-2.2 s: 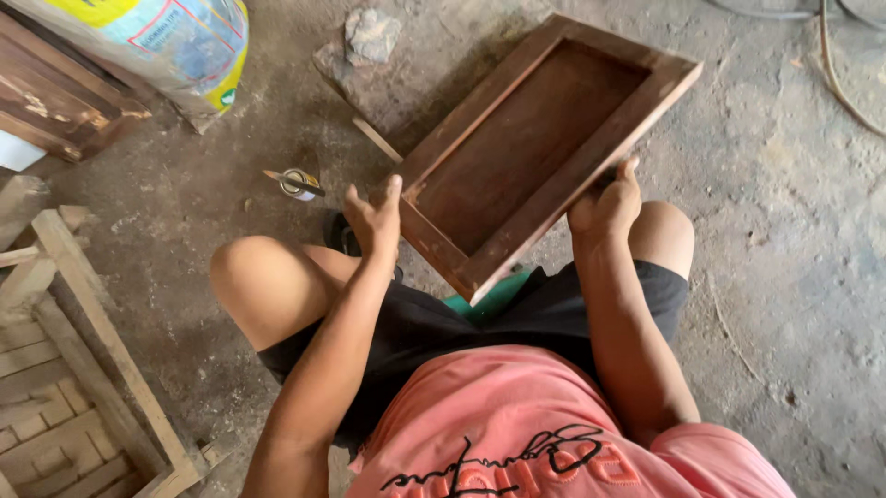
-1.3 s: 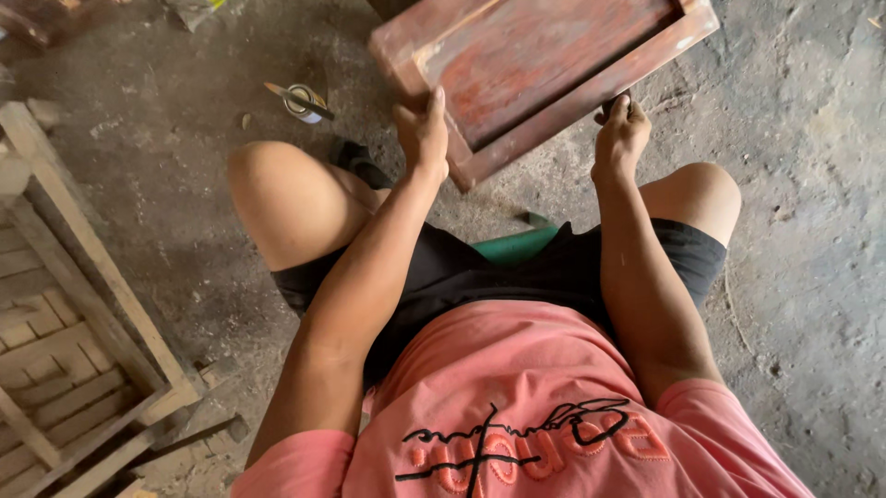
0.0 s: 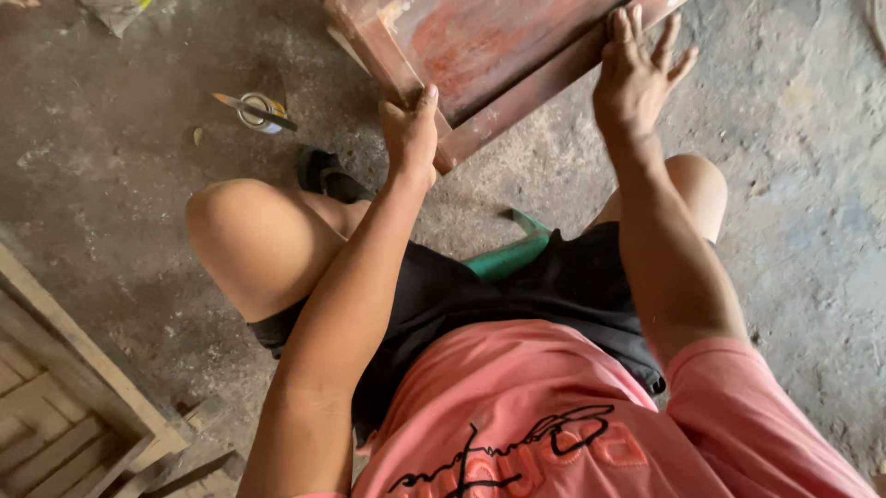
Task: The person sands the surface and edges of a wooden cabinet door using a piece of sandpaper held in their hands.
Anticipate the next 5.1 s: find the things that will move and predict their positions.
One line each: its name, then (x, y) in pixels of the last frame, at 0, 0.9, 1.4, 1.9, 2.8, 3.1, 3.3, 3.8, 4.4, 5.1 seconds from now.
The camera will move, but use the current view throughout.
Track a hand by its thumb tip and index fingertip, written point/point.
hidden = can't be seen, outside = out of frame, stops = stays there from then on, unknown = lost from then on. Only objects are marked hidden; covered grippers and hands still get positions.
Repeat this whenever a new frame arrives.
reddish-brown wooden cabinet door: (505, 39) (514, 31) (521, 36) (508, 44) (531, 39) (539, 39) (542, 33) (541, 38) (563, 24) (571, 15)
left hand: (429, 86)/(409, 90) (437, 93)/(419, 110) (415, 69)/(423, 107) (424, 82)/(429, 102) (410, 66)/(421, 80) (411, 73)/(420, 86) (387, 71)/(402, 84) (355, 61)/(409, 66) (438, 125)/(427, 94) (463, 112)/(411, 90)
right hand: (602, 54)/(602, 23) (645, 17)/outside (539, 108)/(520, 83) (473, 182)/(457, 148) (483, 156)/(454, 124) (491, 177)/(474, 138) (471, 146)/(431, 123) (472, 156)/(439, 131) (448, 49)/(432, 48) unknown

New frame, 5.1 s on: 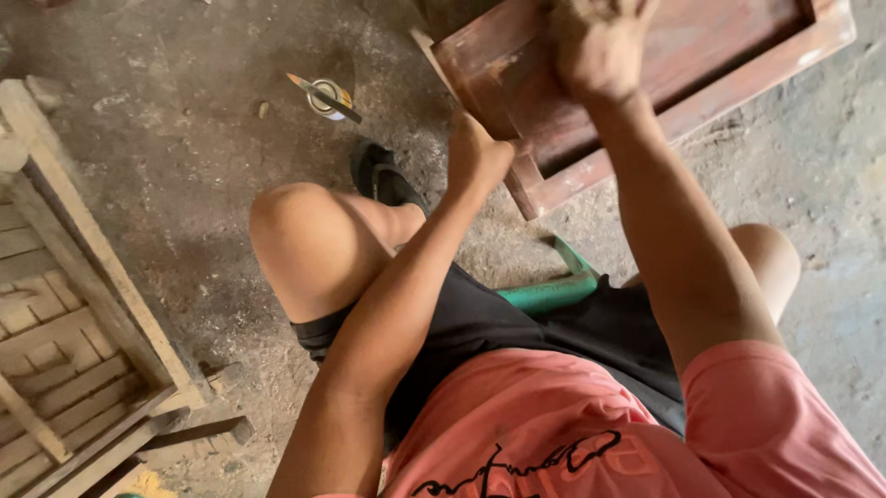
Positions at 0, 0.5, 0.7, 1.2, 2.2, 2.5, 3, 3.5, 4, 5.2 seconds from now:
reddish-brown wooden cabinet door: (664, 62) (627, 80) (645, 71) (650, 59) (630, 60) (633, 58) (628, 61) (626, 65) (628, 75) (582, 92)
dark sandpaper piece: hidden hidden (517, 84) (563, 88) (546, 39) (543, 38) (541, 39) (538, 43) (521, 52) (564, 108)
left hand: (529, 136)/(479, 101) (509, 136)/(477, 110) (521, 135)/(477, 107) (521, 116)/(484, 101) (510, 112)/(487, 108) (508, 115)/(486, 108) (509, 116)/(484, 114) (516, 115)/(485, 114) (514, 118)/(485, 115) (514, 110)/(485, 108)

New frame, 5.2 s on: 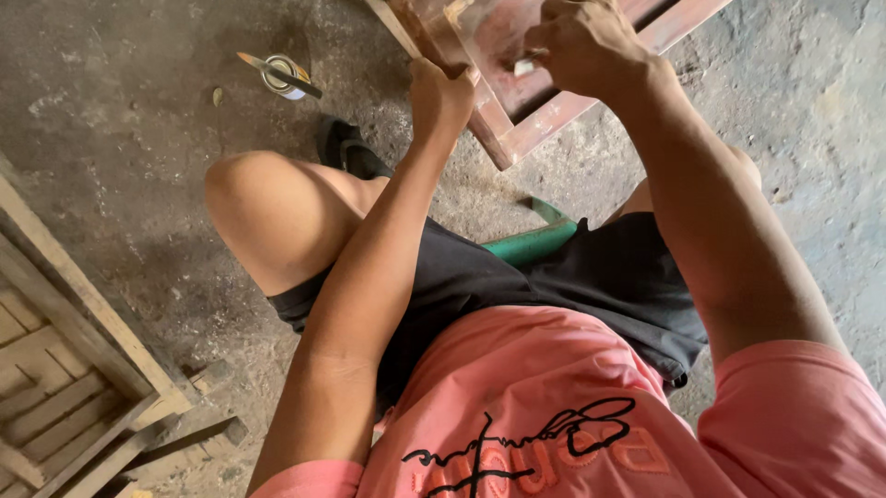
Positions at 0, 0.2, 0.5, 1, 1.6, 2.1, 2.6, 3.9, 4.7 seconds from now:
reddish-brown wooden cabinet door: (533, 35) (546, 29) (536, 30) (534, 42) (559, 49) (694, 120) stops
dark sandpaper piece: (523, 64) (519, 102) (522, 109) (542, 95) (573, 73) (577, 161) (555, 135) (581, 125) (594, 131)
small grey sandpaper piece: hidden hidden hidden hidden hidden hidden (525, 124) (516, 103) (522, 102)
left hand: (473, 71)/(444, 74) (475, 70)/(438, 73) (471, 70)/(437, 75) (472, 64)/(434, 67) (467, 57)/(441, 54) (518, 133)/(516, 100) (521, 123)/(511, 131) (532, 102)/(525, 88) (499, 105)/(524, 76)
right hand: (535, 74)/(535, 71) (529, 82)/(524, 86) (521, 80)/(526, 90) (570, 33)/(565, 36) (589, 92)/(561, 83) (584, 149)/(593, 146) (565, 131)/(571, 117) (596, 113)/(582, 111) (604, 103)/(600, 109)

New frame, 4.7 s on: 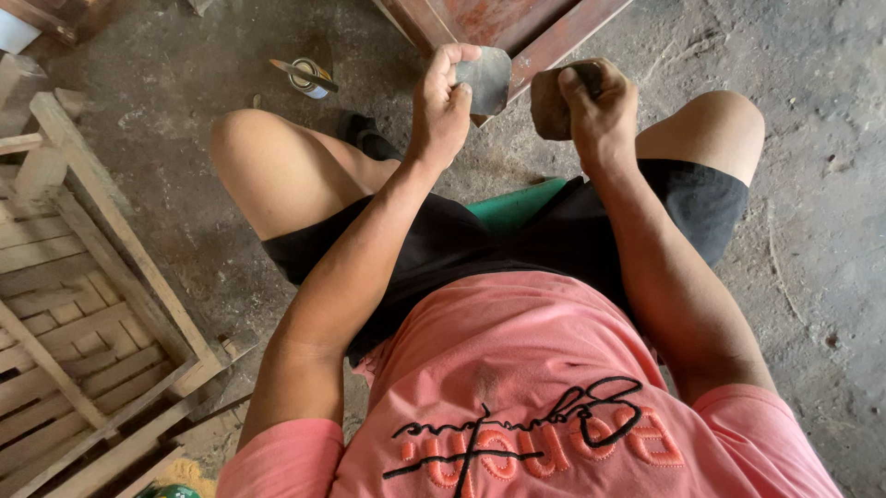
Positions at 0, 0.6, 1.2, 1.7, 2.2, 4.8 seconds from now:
reddish-brown wooden cabinet door: (498, 19) (498, 19) (498, 19) (498, 19) (498, 19) outside
dark sandpaper piece: (561, 102) (564, 93) (523, 110) (515, 136) (522, 116) hidden
left hand: (465, 87)/(479, 56) (475, 81)/(486, 68) (499, 81)/(503, 96) (514, 118)/(519, 95) (500, 109)/(512, 88) (453, 37)/outside
right hand: (563, 74)/(564, 82) (587, 66)/(580, 84) (545, 96)/(552, 101) (529, 120)/(535, 111) (525, 105)/(528, 83) outside

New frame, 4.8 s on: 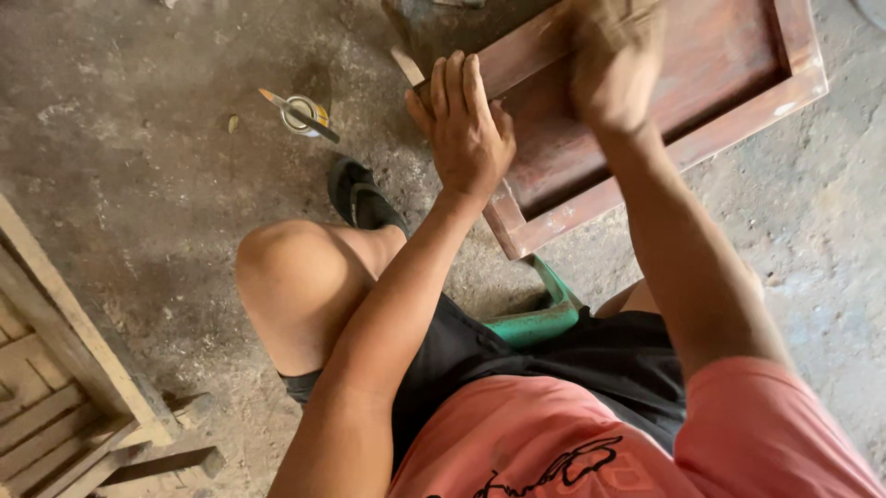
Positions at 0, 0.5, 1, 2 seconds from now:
reddish-brown wooden cabinet door: (651, 97) (623, 106) (626, 109) (643, 106)

